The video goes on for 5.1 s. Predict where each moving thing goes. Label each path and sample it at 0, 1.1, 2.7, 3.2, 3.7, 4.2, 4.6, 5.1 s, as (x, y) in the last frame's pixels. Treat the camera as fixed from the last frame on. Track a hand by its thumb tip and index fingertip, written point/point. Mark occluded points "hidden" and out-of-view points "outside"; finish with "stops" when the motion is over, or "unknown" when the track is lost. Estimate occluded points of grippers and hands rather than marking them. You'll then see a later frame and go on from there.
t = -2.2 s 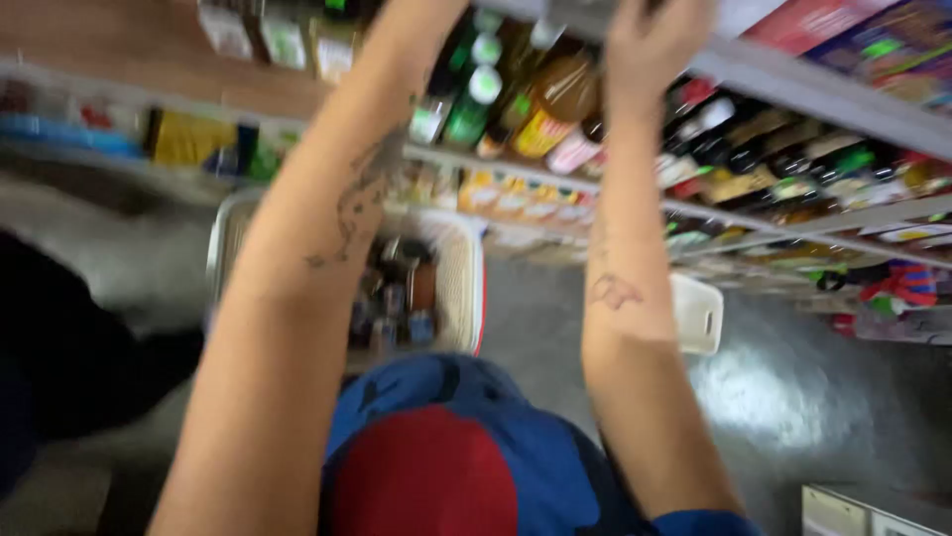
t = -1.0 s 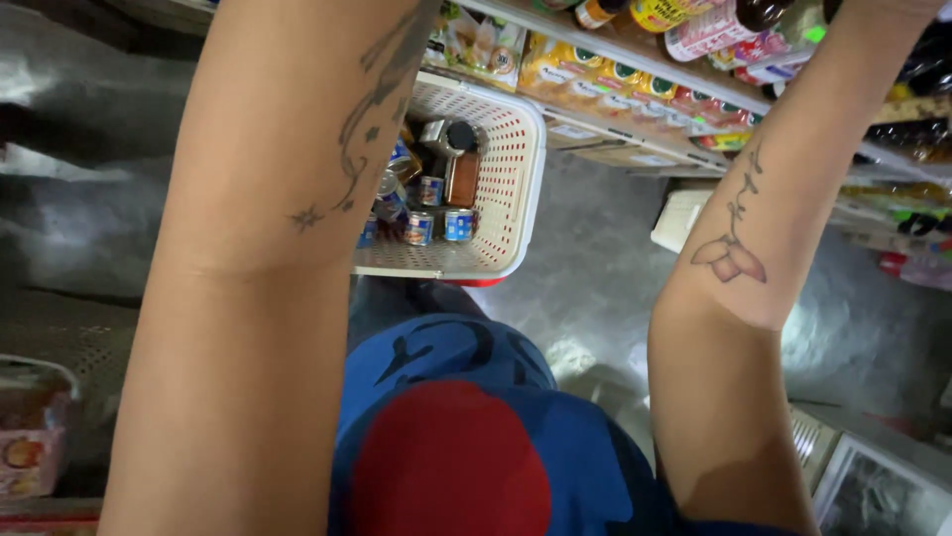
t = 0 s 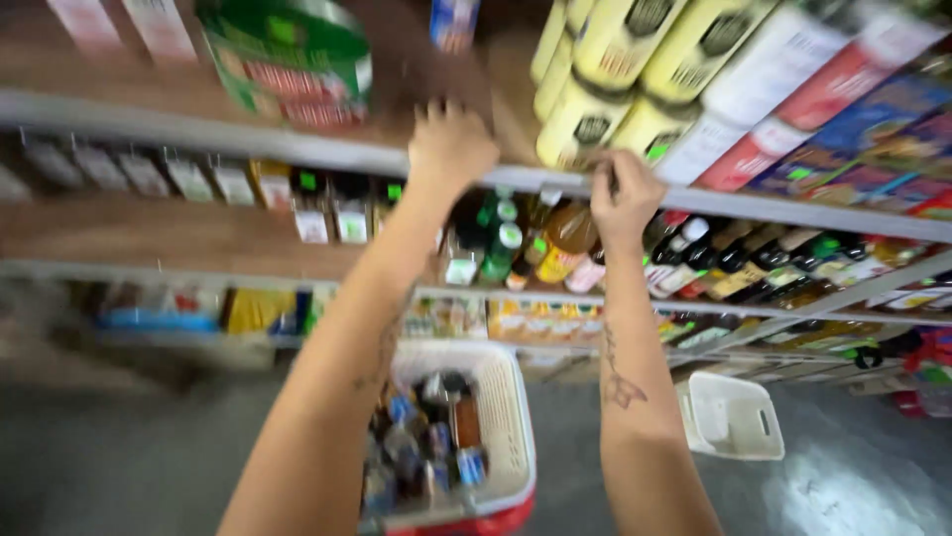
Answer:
stack of blue Vienna sausage cans: (454, 21) outside (518, 22) hidden hidden hidden hidden hidden
blue Vienna sausage can: hidden hidden hidden (365, 437) (382, 439) (378, 456) (372, 429) (380, 361)
blue Vienna sausage can: (392, 411) (392, 411) (392, 411) (392, 411) (392, 411) (392, 411) (397, 406) (438, 313)
left hand: (491, 136)/(473, 112) (479, 43)/outside (533, 49)/(511, 13) (360, 360)/(351, 360) (367, 449)/(364, 451) (390, 452)/(378, 445) (358, 407)/(387, 417) (360, 345)/(398, 346)
right hand: (605, 164)/(598, 159) (470, 126)/(490, 104) (453, 131)/(463, 116) (439, 313)/(434, 313) (384, 430)/(386, 436) (388, 435)/(392, 428) (408, 423)/(402, 405) (464, 314)/(463, 305)

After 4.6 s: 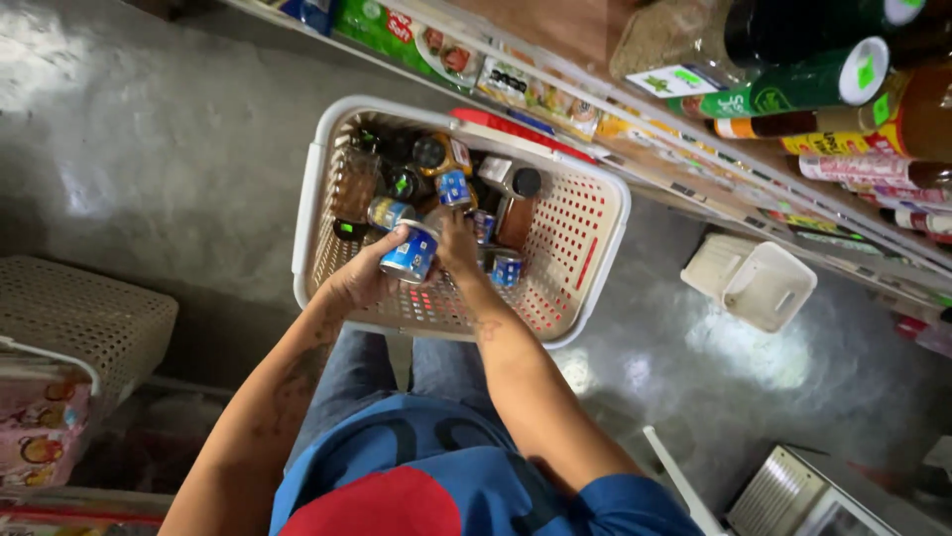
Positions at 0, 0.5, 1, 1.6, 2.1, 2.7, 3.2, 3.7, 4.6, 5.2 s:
blue Vienna sausage can: (409, 252) (470, 222) (677, 255) outside hidden hidden outside outside hidden hidden
blue Vienna sausage can: (442, 225) (620, 215) outside hidden hidden hidden hidden hidden hidden hidden
blue Vienna sausage can: (469, 276) (469, 276) (469, 276) (469, 276) (469, 276) (469, 276) (469, 276) (469, 276) (469, 276) (448, 258)
left hand: (400, 224)/(431, 245) (447, 186)/(498, 197) (643, 249)/(661, 108) (945, 401)/outside outside unknown
right hand: (441, 232)/(441, 208) (611, 183)/(611, 159) outside unknown

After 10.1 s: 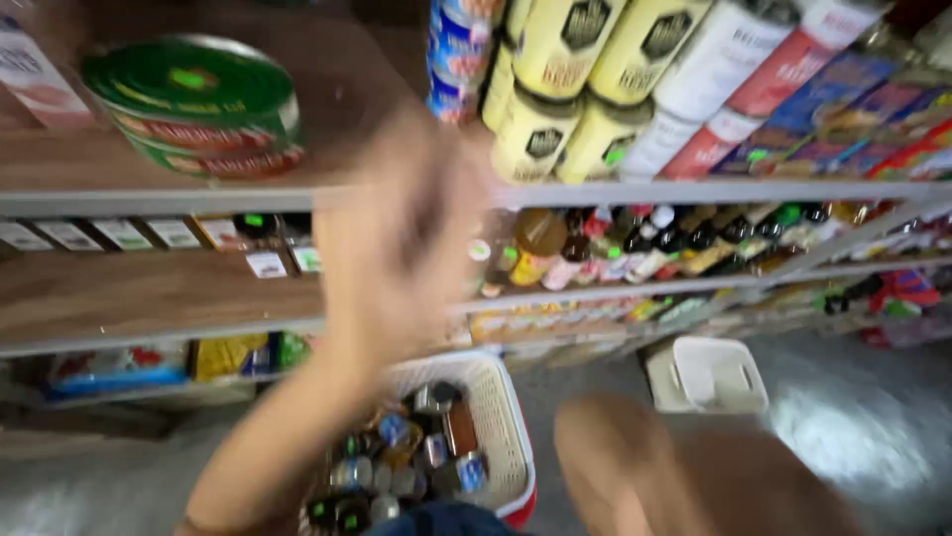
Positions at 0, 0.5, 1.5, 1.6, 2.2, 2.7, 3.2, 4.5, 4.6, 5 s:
blue Vienna sausage can: hidden hidden (350, 448) (353, 445) (349, 424) (320, 319) (437, 138) (464, 170) stops
blue Vienna sausage can: hidden hidden (390, 453) (384, 447) (398, 455) (416, 331) (464, 326) (479, 127) stops
left hand: (455, 124)/(438, 136) (322, 296)/(336, 324) (351, 428)/(344, 464) (355, 426)/(348, 459) (322, 423)/(346, 399) (291, 309)/(345, 300) (463, 154)/(446, 78) (478, 183)/(461, 122) stops
right hand: (570, 256)/(555, 255) (585, 299)/(575, 316) (386, 452)/(386, 432) (381, 458)/(378, 430) (398, 436)/(392, 438) (437, 329)/(410, 315) (451, 358)/(471, 288) (460, 110)/(494, 37) (473, 115)/(490, 32) (481, 122)/(488, 28)

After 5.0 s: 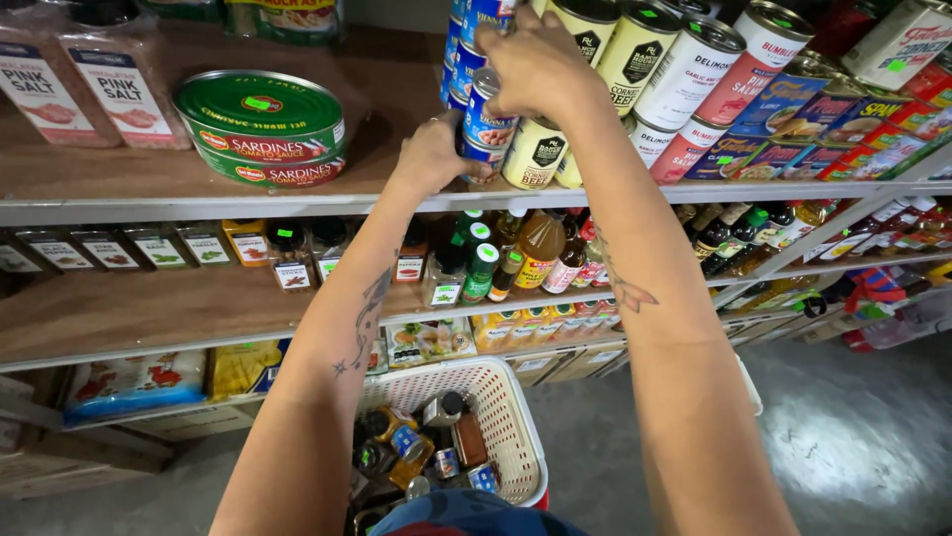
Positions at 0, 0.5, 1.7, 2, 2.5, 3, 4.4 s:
left hand: (487, 178)/(465, 123) (484, 177)/(463, 122) (468, 77)/(455, 35) (458, 80)/(455, 50) (455, 76)/(451, 32) (471, 128)/(468, 66) (474, 154)/(455, 125)
right hand: (487, 117)/(487, 33) (485, 120)/(486, 66) (485, 167)/(504, 165) (487, 168)/(506, 168) (485, 164)/(504, 166) (485, 164)/(505, 167) (490, 172)/(495, 158)

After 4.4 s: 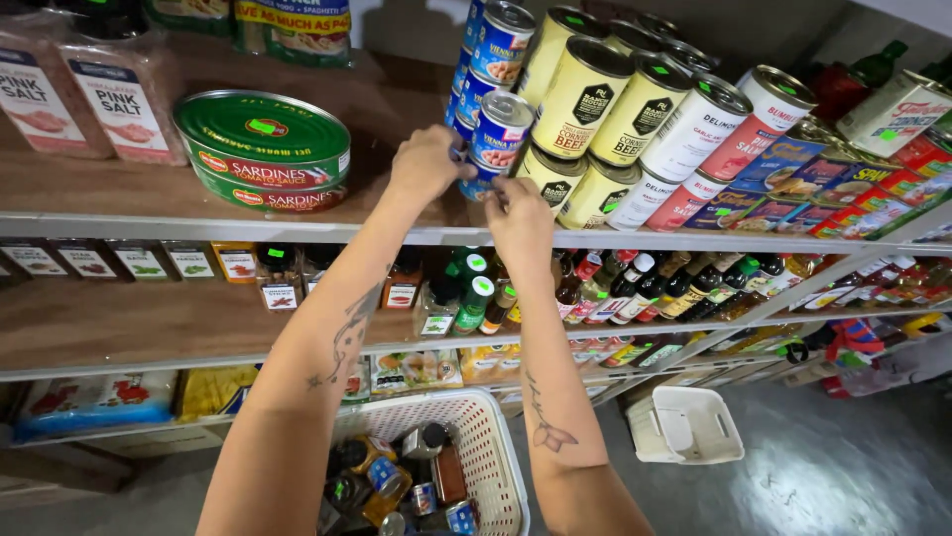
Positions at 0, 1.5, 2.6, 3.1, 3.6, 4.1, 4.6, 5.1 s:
blue Vienna sausage can: (498, 132) hidden hidden hidden (482, 144) stops
blue Vienna sausage can: (461, 518) (461, 518) (428, 481) (376, 371) (444, 165) (494, 97) (492, 107) (492, 110)
left hand: (474, 175)/(458, 146) (371, 424)/(362, 428) (393, 515)/(381, 495) (370, 389)/(365, 367) (482, 222)/(422, 124) (498, 172)/(448, 112) stops
right hand: (489, 195)/(495, 181) (448, 428)/(443, 416) (430, 472)/(434, 458) (425, 343)/(406, 352) (462, 160)/(493, 121) (482, 93)/(502, 53) (482, 105)/(492, 62) (493, 92)/(492, 67)

